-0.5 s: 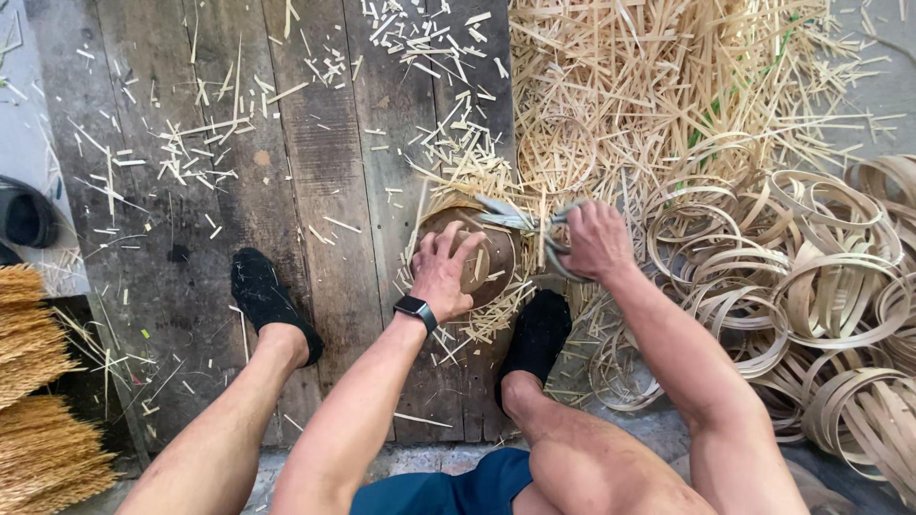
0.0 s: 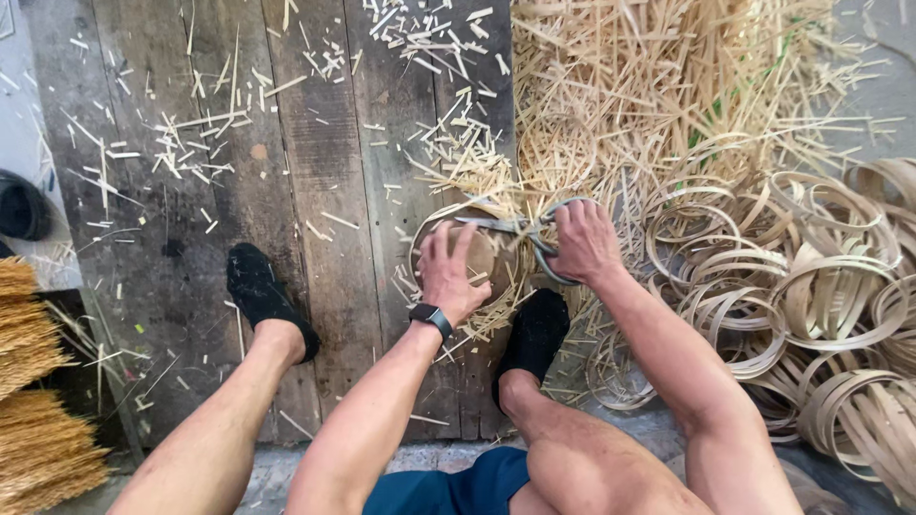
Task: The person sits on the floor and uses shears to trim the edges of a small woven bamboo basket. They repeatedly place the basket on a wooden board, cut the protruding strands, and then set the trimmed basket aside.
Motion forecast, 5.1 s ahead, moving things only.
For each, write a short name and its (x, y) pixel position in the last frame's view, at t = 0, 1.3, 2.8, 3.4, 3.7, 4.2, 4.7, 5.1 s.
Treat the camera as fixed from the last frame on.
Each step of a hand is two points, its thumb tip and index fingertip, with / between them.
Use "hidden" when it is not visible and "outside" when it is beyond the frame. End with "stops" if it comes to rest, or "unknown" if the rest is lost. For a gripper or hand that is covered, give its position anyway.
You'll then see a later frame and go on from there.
large metal shears: (531, 232) (525, 228) (610, 204) stops
round wooden disc mold: (465, 255) (453, 266) (473, 264) (463, 257) (454, 238) (469, 257) (473, 239) (510, 261)
small woven bamboo basket: (465, 253) (453, 268) (472, 264) (463, 262) (455, 241) (457, 249) (460, 221) (398, 230)
left hand: (488, 286)/(470, 222) (459, 306)/(477, 243) (444, 220)/(436, 210) (412, 257)/(419, 255) (437, 276)/(444, 276) (442, 287)/(428, 259) (434, 240)/(439, 218) (342, 229)/(353, 226)
right hand: (552, 241)/(569, 216) (561, 229)/(571, 225) (511, 259)/(525, 261) (511, 265)/(512, 261) (493, 264)/(495, 269) (470, 269)/(488, 240) (473, 260)/(483, 239) (541, 267)/(519, 255)

